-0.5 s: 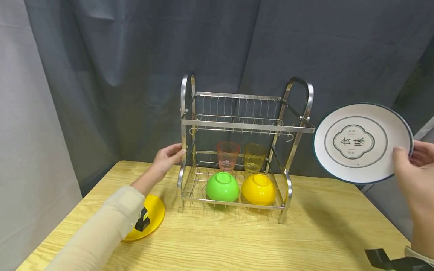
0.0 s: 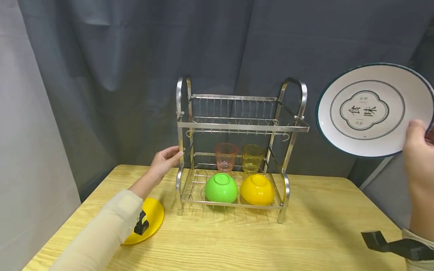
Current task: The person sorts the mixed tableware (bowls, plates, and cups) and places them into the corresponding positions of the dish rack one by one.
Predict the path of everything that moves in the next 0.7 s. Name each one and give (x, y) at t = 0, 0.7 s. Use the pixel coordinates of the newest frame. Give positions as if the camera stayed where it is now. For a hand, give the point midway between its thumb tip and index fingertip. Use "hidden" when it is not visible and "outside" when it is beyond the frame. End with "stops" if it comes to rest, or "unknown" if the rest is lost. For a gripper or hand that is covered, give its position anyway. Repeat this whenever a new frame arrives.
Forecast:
white patterned plate: (373, 110) (369, 82)
right hand: (425, 114) (417, 91)

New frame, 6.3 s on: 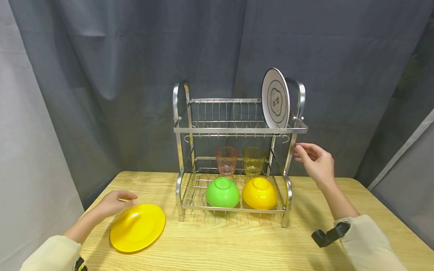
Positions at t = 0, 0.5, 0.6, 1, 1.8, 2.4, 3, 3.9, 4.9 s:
yellow plate: (138, 227) (138, 227) (138, 227) (138, 228) (137, 227) (139, 226) (140, 215) (127, 188) (126, 118)
left hand: (145, 198) (132, 213) (131, 215) (128, 221) (129, 218) (130, 215) (131, 200) (121, 175) (107, 109)
right hand: (300, 146) (296, 148) (295, 148) (295, 149) stops

